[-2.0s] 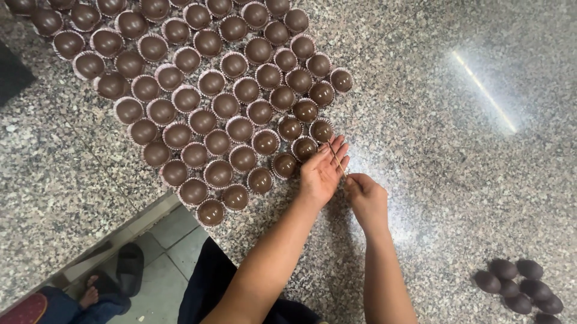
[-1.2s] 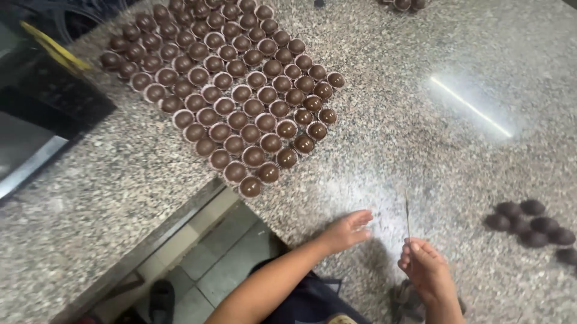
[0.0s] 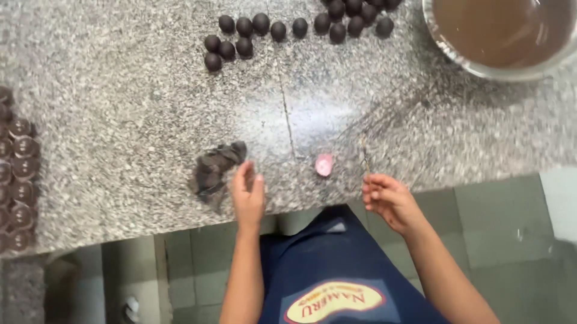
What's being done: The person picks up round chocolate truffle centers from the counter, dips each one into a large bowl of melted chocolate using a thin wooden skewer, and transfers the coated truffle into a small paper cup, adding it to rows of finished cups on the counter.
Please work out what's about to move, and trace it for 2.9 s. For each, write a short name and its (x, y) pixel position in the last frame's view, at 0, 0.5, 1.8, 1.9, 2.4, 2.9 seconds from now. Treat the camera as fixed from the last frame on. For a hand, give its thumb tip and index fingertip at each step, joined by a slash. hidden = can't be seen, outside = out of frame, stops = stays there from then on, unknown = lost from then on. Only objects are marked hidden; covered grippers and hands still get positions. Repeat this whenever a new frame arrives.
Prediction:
thin wooden skewer: (366, 162) (374, 151) (242, 89) (242, 90) (239, 89) (255, 94)
round chocolate truffle: (213, 61) (213, 61) (213, 61) (213, 61) (204, 57) (230, 67)
left hand: (260, 182)/(250, 168) (312, 167)/(305, 158) (217, 80)/(207, 63) (217, 81)/(207, 63) (218, 81)/(211, 63) (212, 79)/(205, 64)
right hand: (375, 197)/(366, 183) (388, 165)/(381, 166) (253, 98)/(249, 100) (254, 98)/(249, 101) (247, 95)/(243, 97) (264, 100)/(259, 101)

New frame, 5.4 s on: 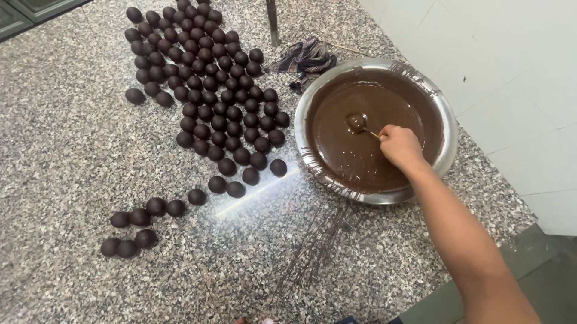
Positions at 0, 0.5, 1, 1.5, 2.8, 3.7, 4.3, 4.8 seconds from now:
thin wooden skewer: (371, 133) (377, 128) (376, 134) (374, 143) (375, 152) (376, 157) (377, 160) (378, 164)
round chocolate truffle: (356, 121) (358, 118) (360, 117) (356, 126) (357, 137) (359, 140) (358, 145) (360, 148)
pink paper cup: hidden hidden hidden hidden (225, 316) (233, 313) (239, 310) (256, 295)
right hand: (384, 136)/(381, 136) (386, 133)/(384, 132) (384, 144)/(387, 140) (383, 152)/(385, 148) (384, 162)/(386, 159) (385, 167)/(387, 164) (386, 171)/(388, 167) (387, 176)/(389, 172)

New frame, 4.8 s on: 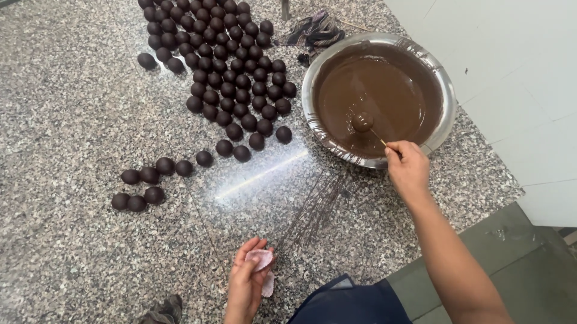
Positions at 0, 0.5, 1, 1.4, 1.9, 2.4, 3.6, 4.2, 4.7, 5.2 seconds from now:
thin wooden skewer: (379, 138) (377, 150) (365, 173) (327, 197) (320, 202) (318, 204) (290, 226) (259, 279) (198, 301) (70, 293)
round chocolate truffle: (362, 121) (359, 134) (344, 156) (304, 184) (298, 190) (295, 195) (267, 215) (230, 269) (172, 299) (43, 300)
pink paper cup: (259, 260) (280, 222) (300, 189) (298, 189) (296, 196) (297, 198) (267, 219) (232, 273) (174, 301) (46, 301)
left hand: (255, 257)/(256, 239) (269, 212)/(278, 203) (280, 179)/(302, 178) (281, 181)/(304, 178) (275, 185)/(301, 180) (269, 185)/(296, 180) (237, 211)/(270, 202) outside outside (89, 313)/(103, 295)
right hand: (388, 149)/(390, 145) (388, 160)/(389, 155) (376, 184)/(376, 178) (341, 207)/(339, 201) (332, 211)/(331, 205) (331, 215)/(329, 209) (303, 234)/(302, 228) (274, 288)/(272, 281) (218, 309)/(213, 303) (82, 292)/(84, 286)

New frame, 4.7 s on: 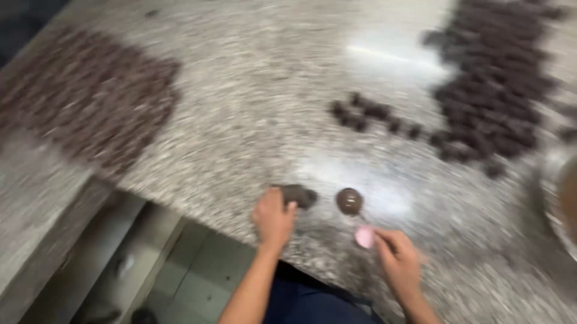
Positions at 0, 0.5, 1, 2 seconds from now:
thin wooden skewer: (365, 221) (278, 131) (233, 87) (235, 89)
round chocolate truffle: (349, 201) (262, 119) (219, 79) (221, 86)
pink paper cup: (349, 203) (263, 121) (220, 80) (221, 87)
left hand: (292, 205)/(276, 189) (256, 151)/(265, 149) (227, 94)/(238, 86) (226, 92)/(231, 86)
right hand: (376, 240)/(374, 233) (287, 138)/(289, 135) (240, 92)/(241, 89) (246, 93)/(242, 89)

